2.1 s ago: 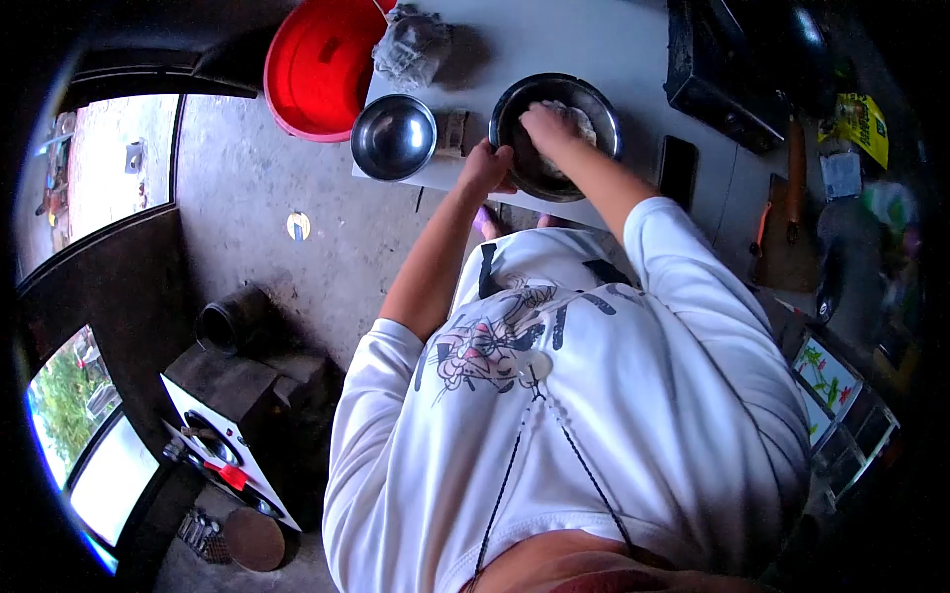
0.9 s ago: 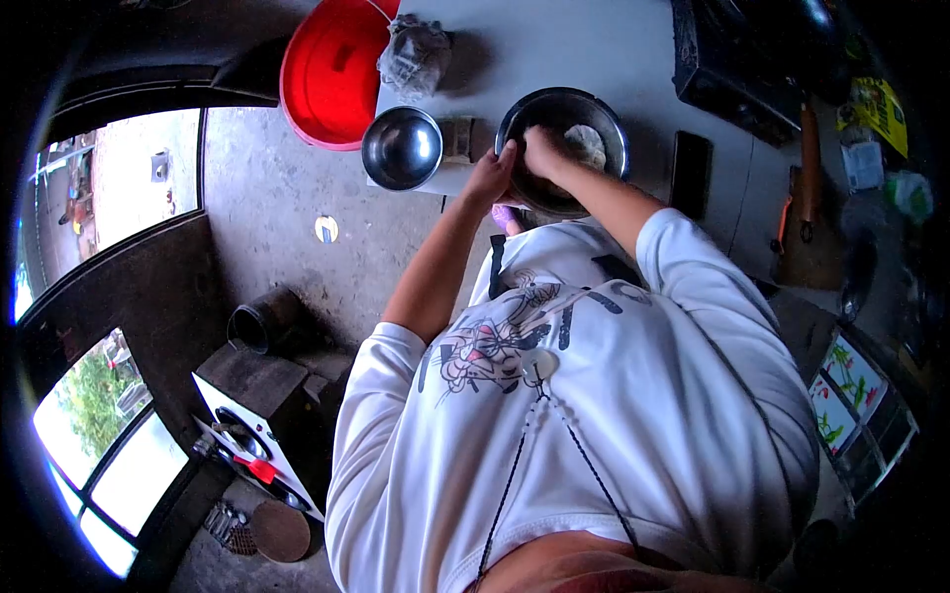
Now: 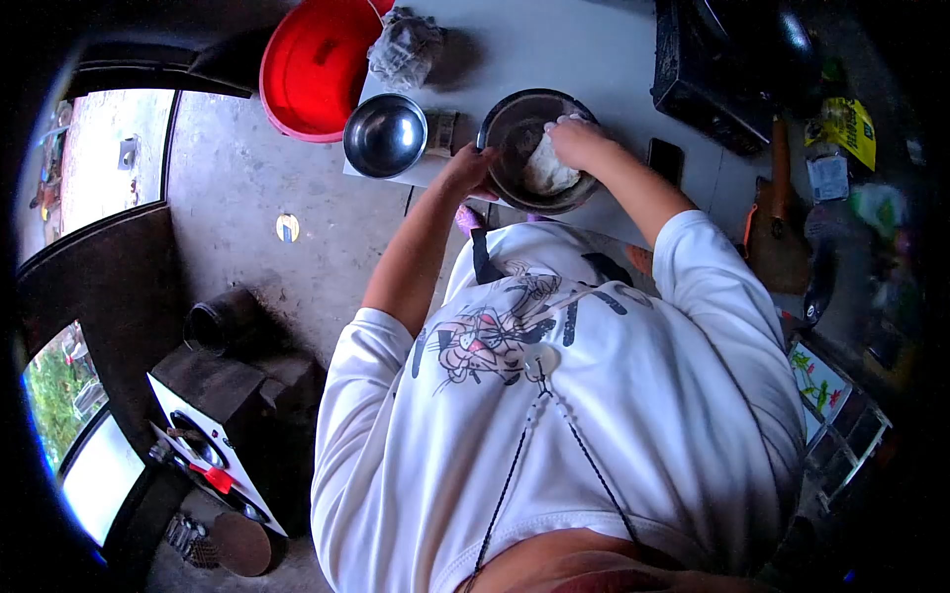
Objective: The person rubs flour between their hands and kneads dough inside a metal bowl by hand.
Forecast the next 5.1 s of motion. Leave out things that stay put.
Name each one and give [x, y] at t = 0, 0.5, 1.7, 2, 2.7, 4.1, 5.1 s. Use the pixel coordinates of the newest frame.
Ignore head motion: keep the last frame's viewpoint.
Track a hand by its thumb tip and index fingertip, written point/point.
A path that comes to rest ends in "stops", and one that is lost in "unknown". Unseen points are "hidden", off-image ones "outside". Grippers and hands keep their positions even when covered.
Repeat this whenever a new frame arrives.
large steel mixing bowl: [540, 151] [539, 150] [539, 143] [540, 142] [539, 143] [542, 128] [525, 146]
white dough lump: [552, 163] [537, 163] [545, 151] [538, 146] [533, 156] [537, 115] [526, 162]
left hand: [496, 143]/[499, 148] [494, 148]/[494, 151] [493, 141]/[494, 142] [493, 141]/[494, 143] [493, 130]/[494, 138] [509, 145]/[499, 124] [486, 160]/[486, 147]
right hand: [561, 135]/[552, 127] [513, 180]/[507, 167] [541, 167]/[539, 158] [541, 129]/[535, 125] [518, 155]/[512, 143] [522, 118]/[540, 96] [534, 155]/[519, 137]

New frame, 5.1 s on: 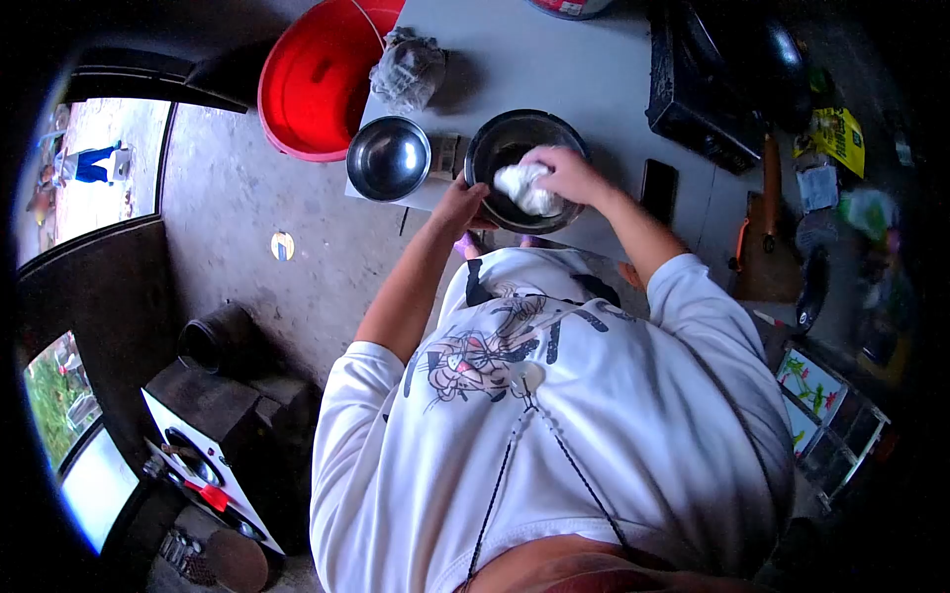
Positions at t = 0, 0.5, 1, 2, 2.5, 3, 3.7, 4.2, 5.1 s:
large steel mixing bowl: [527, 170] [532, 167] [526, 150] [527, 152] [525, 151] [525, 146] [522, 145] [524, 147] [526, 152]
white dough lump: [528, 187] [523, 168] [517, 153] [518, 155] [526, 160] [523, 150] [523, 154] [519, 165] [521, 166]
left hand: [490, 185]/[489, 171] [493, 182]/[489, 167] [488, 166]/[484, 152] [487, 163]/[486, 151] [485, 161]/[483, 148] [488, 157]/[485, 146] [485, 153]/[482, 142] [482, 152]/[482, 142] [482, 144]/[485, 146]
right hand: [537, 180]/[521, 162] [518, 158]/[530, 138] [515, 128]/[525, 124] [510, 123]/[517, 123] [523, 169]/[527, 167] [519, 121]/[520, 119] [520, 160]/[514, 152] [551, 168]/[555, 162] [497, 133]/[510, 132]

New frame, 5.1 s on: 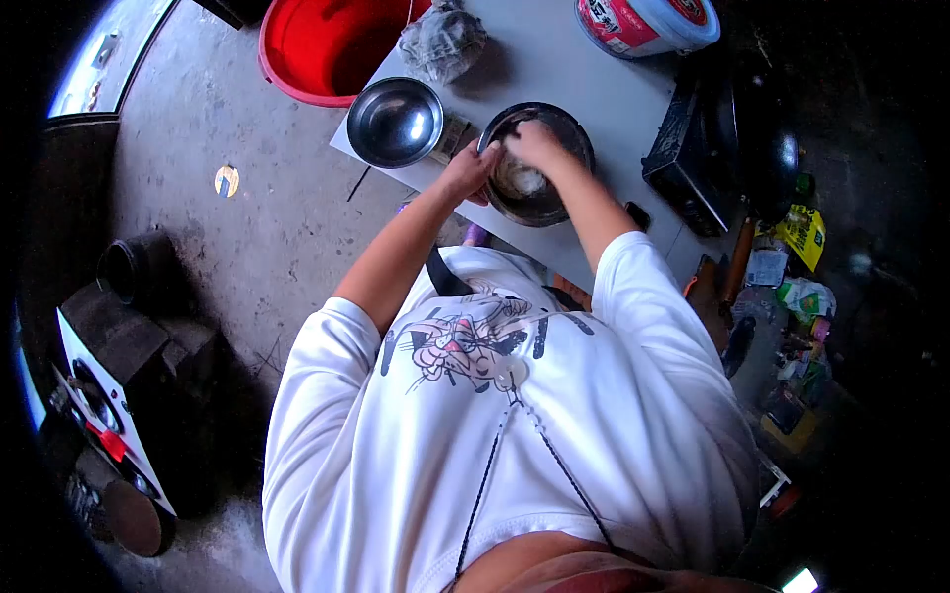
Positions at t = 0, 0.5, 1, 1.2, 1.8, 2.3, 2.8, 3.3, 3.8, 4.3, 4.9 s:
right hand: [511, 134]/[522, 137] [526, 187]/[527, 179] [511, 150]/[514, 144] [527, 200]/[522, 187] [551, 151]/[539, 143] [540, 202]/[542, 175] [548, 179]/[548, 166] [509, 158]/[510, 145] [529, 159]/[545, 165] [513, 156]/[515, 155] [507, 165]/[510, 143]

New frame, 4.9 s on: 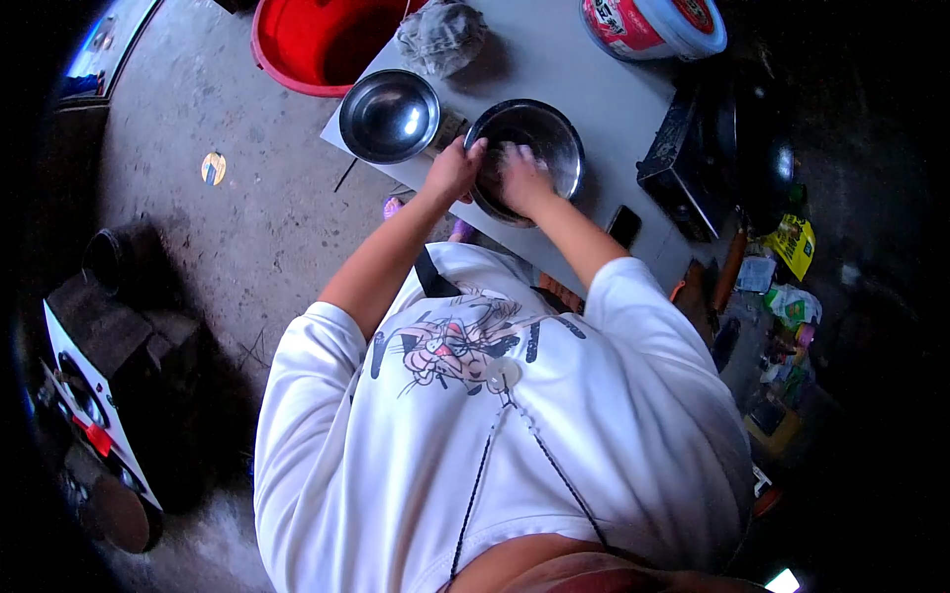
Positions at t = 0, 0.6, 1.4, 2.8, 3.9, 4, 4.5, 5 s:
white dough lump: [515, 173] [521, 172] [520, 193] [529, 188] [515, 178] [515, 183] [510, 182] [518, 184]
right hand: [503, 165]/[507, 142] [528, 160]/[538, 141] [532, 167]/[550, 169] [505, 187]/[512, 173] [522, 125]/[531, 139] [520, 130]/[528, 141] [509, 159]/[508, 147] [500, 170]/[506, 161]

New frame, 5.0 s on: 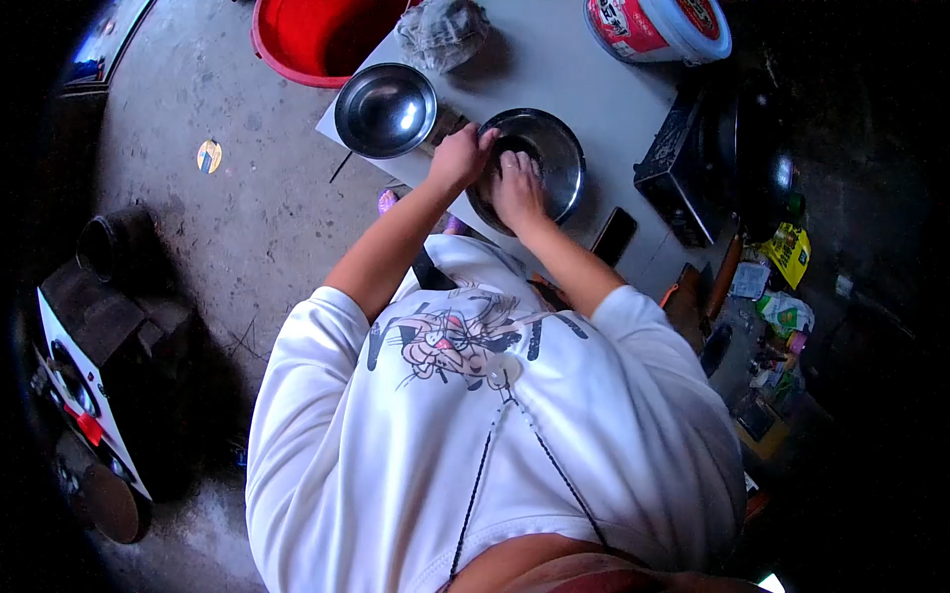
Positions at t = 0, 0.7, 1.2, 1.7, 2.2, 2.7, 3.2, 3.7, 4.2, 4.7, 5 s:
white dough lump: [514, 182] [532, 159] [515, 177] [512, 193] [512, 194] [512, 183] [530, 175] [511, 171] [534, 172] [514, 169] [508, 170]
left hand: [496, 127]/[477, 135] [483, 130]/[470, 140] [486, 162]/[482, 172] [485, 160]/[477, 170] [493, 148]/[478, 159] [495, 147]/[480, 159] [497, 145]/[477, 158] [499, 146]/[478, 160] [489, 133]/[471, 147] [491, 140]/[473, 150] [485, 138]/[464, 143]
right hand: [495, 168]/[503, 159] [577, 130]/[566, 133] [521, 124]/[533, 138] [496, 187]/[496, 171] [528, 151]/[524, 162] [513, 143]/[515, 150] [532, 151]/[529, 150] [506, 157]/[506, 145] [530, 185]/[531, 169] [502, 166]/[500, 150] [514, 130]/[517, 134]

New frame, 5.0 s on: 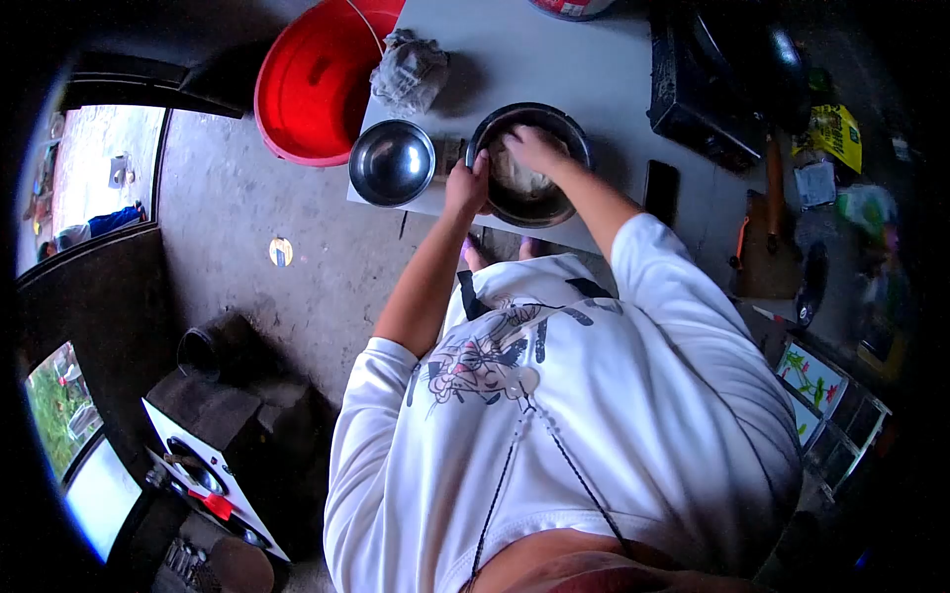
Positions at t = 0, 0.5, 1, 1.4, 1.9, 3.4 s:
white dough lump: [521, 169] [519, 192] [536, 155] [530, 184] [530, 185] [531, 172]
right hand: [508, 132]/[515, 134] [500, 187]/[499, 174] [547, 131]/[545, 124] [512, 136]/[521, 143] [513, 185]/[513, 174] [524, 157]/[526, 141]

